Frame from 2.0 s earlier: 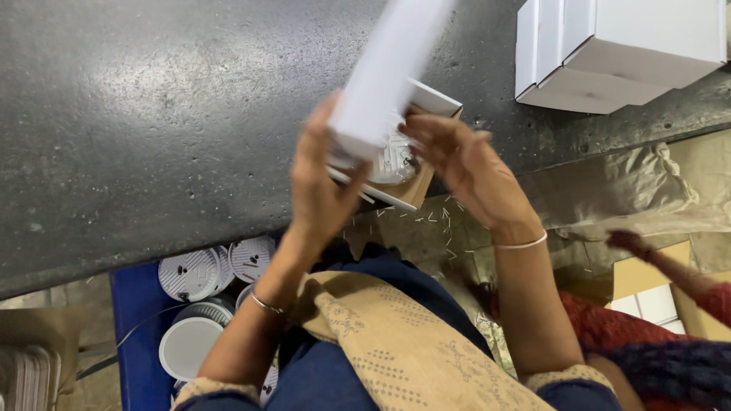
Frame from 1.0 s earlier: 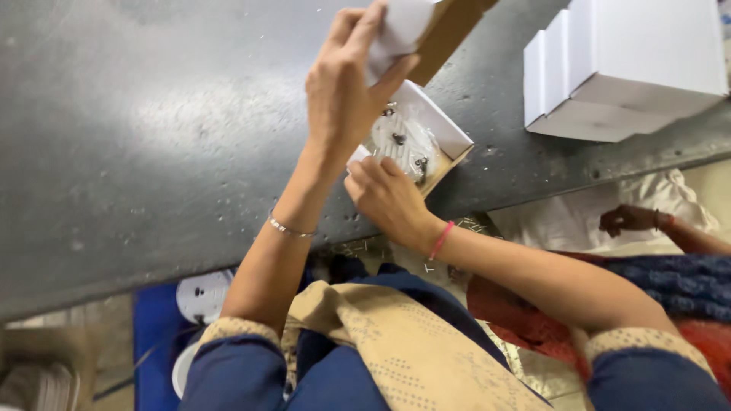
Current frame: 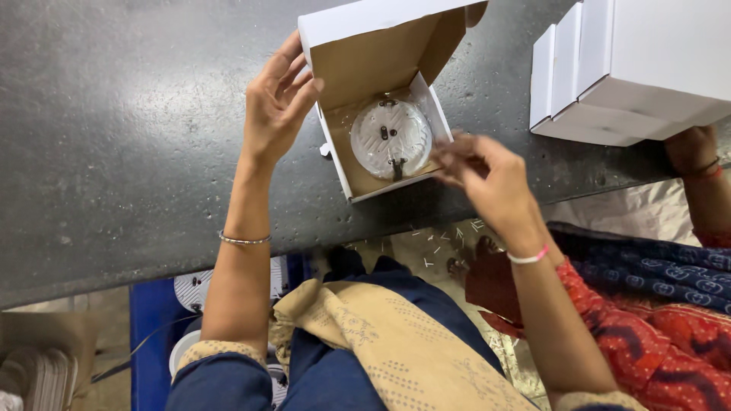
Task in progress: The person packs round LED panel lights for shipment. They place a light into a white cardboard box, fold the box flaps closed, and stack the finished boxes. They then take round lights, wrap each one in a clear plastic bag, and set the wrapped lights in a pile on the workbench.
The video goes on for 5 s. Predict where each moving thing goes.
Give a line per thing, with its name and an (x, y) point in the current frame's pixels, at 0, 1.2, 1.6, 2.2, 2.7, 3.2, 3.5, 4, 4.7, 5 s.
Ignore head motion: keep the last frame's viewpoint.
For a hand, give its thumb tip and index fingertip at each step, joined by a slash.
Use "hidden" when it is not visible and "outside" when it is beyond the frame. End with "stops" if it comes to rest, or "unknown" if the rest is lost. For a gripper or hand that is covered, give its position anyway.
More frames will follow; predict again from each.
white cardboard box: (386, 120) (534, 164) (541, 188) stops
left hand: (319, 80)/(304, 30) (440, 252)/(451, 231) (393, 296)/(387, 277) (395, 328)/(392, 301) (396, 311)/(392, 291) outside outside outside outside (373, 394)/(352, 364)
right hand: (444, 163)/(440, 156) (528, 204)/(526, 197) (375, 215)/(369, 206) (354, 218)/(347, 216) (350, 221)/(348, 221) (366, 215)/(362, 214) (377, 182)/(367, 186) (370, 169)/(362, 176) (377, 161)/(371, 166) (372, 176)/(364, 178)

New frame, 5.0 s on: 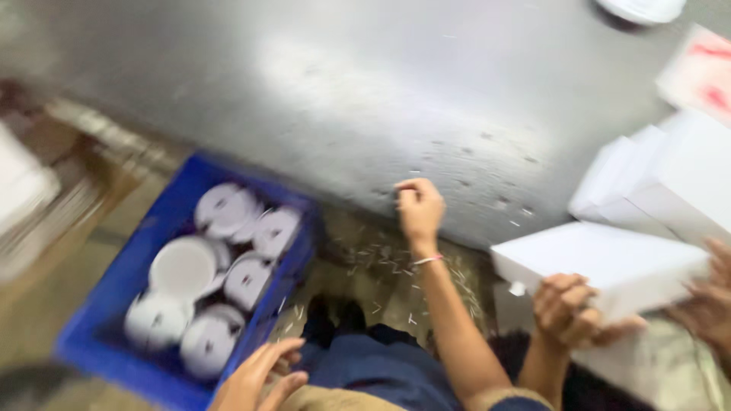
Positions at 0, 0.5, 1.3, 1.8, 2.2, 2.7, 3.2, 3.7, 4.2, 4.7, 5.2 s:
red-printed packet of plastic bags: (699, 71) (699, 71) (699, 71) (699, 71) (699, 71) (699, 71) (699, 71) (699, 71) (705, 89) (712, 86) (712, 86)
round white LED panel light: (642, 6) (642, 6) (642, 6) (642, 6) (642, 6) (642, 6) (642, 6) (642, 6) (642, 6) outside outside
round white LED panel light: hidden hidden outside outside outside outside outside outside outside (612, 15) (613, 18)
left hand: (299, 381)/(296, 343) (303, 263)/(317, 231) (327, 210)/(341, 210) (314, 220)/(335, 195) (314, 218)/(340, 200) (359, 209)/(379, 192) (479, 222)/(490, 204) (475, 221)/(479, 199) (486, 188)/(486, 171) (484, 146)/(482, 128) (481, 148)/(478, 132)
right hand: (408, 189)/(401, 187) (400, 187)/(395, 185) (393, 180)/(387, 175) (392, 179)/(387, 174) (392, 182)/(387, 175) (397, 188)/(391, 182) (588, 207)/(583, 201) (672, 105)/(705, 97) (635, 109)/(639, 114) outside/(664, 1) (644, 6)/outside

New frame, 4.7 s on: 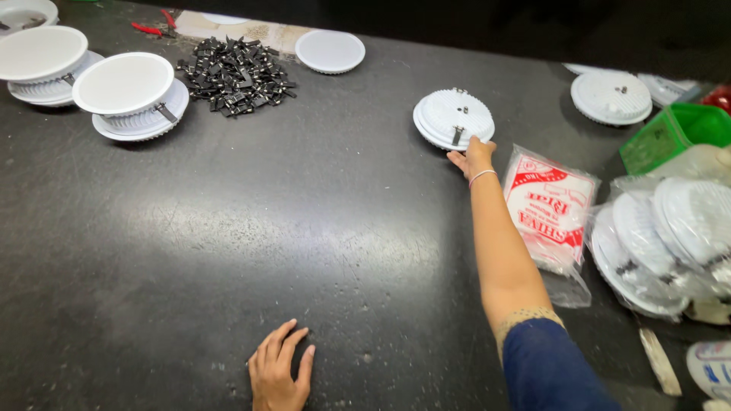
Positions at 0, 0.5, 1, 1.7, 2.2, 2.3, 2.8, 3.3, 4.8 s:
red-printed packet of plastic bags: (547, 217) (547, 217) (547, 217) (547, 217) (547, 217) (547, 217) (544, 222) (545, 232) (553, 236)
round white LED panel light: (455, 115) (453, 120) (389, 275) (466, 247) (392, 263) stops
round white LED panel light: (452, 135) (451, 141) (390, 299) (342, 360) (330, 375) (337, 375) (348, 382) stops
left hand: (311, 348)/(303, 327) (309, 350)/(302, 331) (304, 344)/(300, 325) (282, 369)/(284, 369) (267, 398)/(270, 387) (270, 404)/(274, 385) (275, 389)/(271, 365) (265, 393)/(264, 370) (556, 295)/(551, 260)
right hand: (471, 130)/(479, 134) (459, 145)/(452, 135) (437, 305)/(428, 287) (518, 300)/(514, 283) (437, 318)/(430, 300) (484, 301)/(476, 282) (542, 253)/(533, 246) (544, 278)/(551, 277) (559, 358)/(562, 357)

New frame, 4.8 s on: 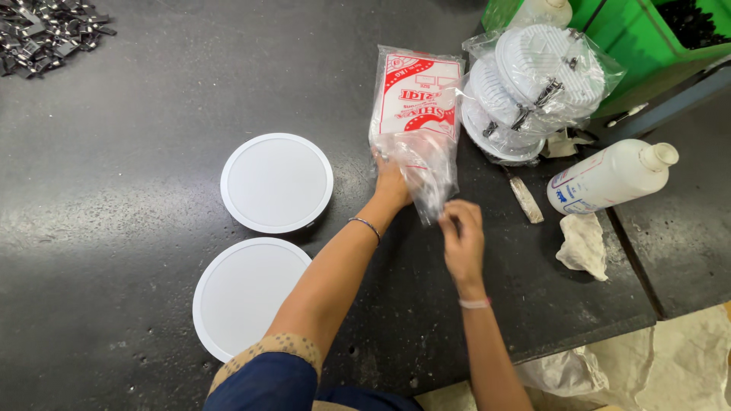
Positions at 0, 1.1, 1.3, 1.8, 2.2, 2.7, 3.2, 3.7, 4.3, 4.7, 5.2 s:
red-printed packet of plastic bags: (418, 112) (406, 131) stops
clear plastic bag: (428, 183) (360, 306) (319, 337) outside outside outside (15, 324) (105, 320) (120, 340) (73, 370) (80, 360)
left hand: (436, 167)/(427, 137) (353, 252)/(314, 253) (292, 271)/(260, 288) outside outside outside outside outside outside (60, 300)/(46, 262) (4, 291)/(16, 295)
right hand: (442, 218)/(445, 217) (382, 272)/(387, 240) (380, 275)/(368, 271) outside outside outside/(183, 337) outside/(64, 322) (200, 267)/(204, 264) (184, 260)/(180, 255) (94, 287)/(78, 284) (139, 274)/(140, 282)

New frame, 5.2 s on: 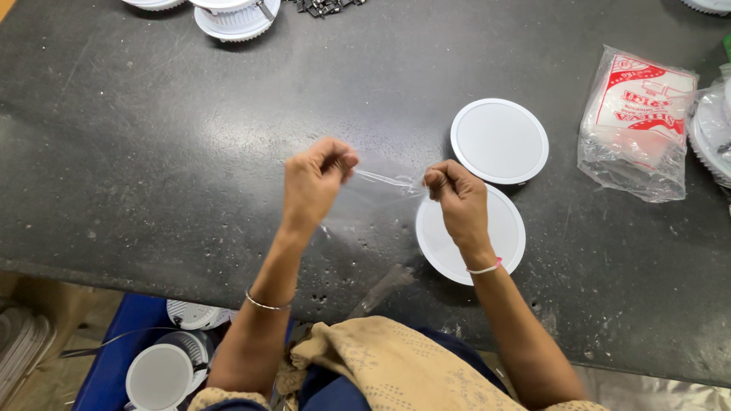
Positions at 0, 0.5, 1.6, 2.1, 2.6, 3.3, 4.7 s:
round white LED panel light: (469, 232) (469, 232) (472, 230) (494, 231) (444, 238) (409, 232) (426, 216)
clear plastic bag: (371, 223) (353, 237) (355, 175) (363, 176) (360, 181) (326, 209) (416, 183)
left hand: (349, 154)/(354, 160) (332, 167)/(337, 181) (362, 212)/(378, 195) (390, 223)/(413, 192) (390, 250)/(411, 201) (396, 178)/(384, 164) (377, 232)/(378, 234)
right hand: (429, 173)/(424, 180) (426, 212)/(421, 210) (464, 281)/(460, 253) (567, 245)/(552, 233) (477, 274)/(475, 250) (442, 268)/(438, 242) (443, 260)/(438, 240)

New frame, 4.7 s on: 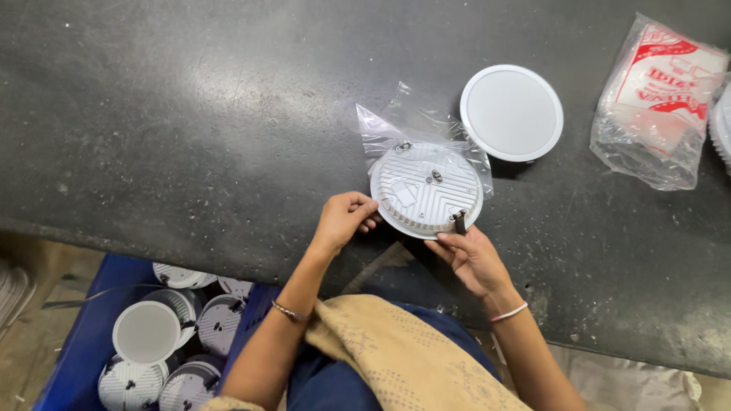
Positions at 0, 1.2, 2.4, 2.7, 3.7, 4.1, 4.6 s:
round white LED panel light: (427, 190) (371, 148) (434, 275) (440, 278) (435, 280) (462, 251) (697, 273)
clear plastic bag: (420, 154) (379, 157) (435, 259) (441, 261) (435, 273) (459, 248) (694, 267)
left hand: (375, 203)/(376, 205) (376, 200)/(394, 181) (429, 223)/(434, 207) (448, 229)/(432, 211) (413, 243)/(440, 235) (406, 220)/(410, 166) (496, 207)/(512, 194)
right hand: (443, 236)/(438, 215) (395, 182)/(391, 166) (457, 232)/(446, 214) (454, 227)/(440, 220) (450, 234)/(449, 232) (508, 237)/(520, 228) (694, 307)/(688, 302)

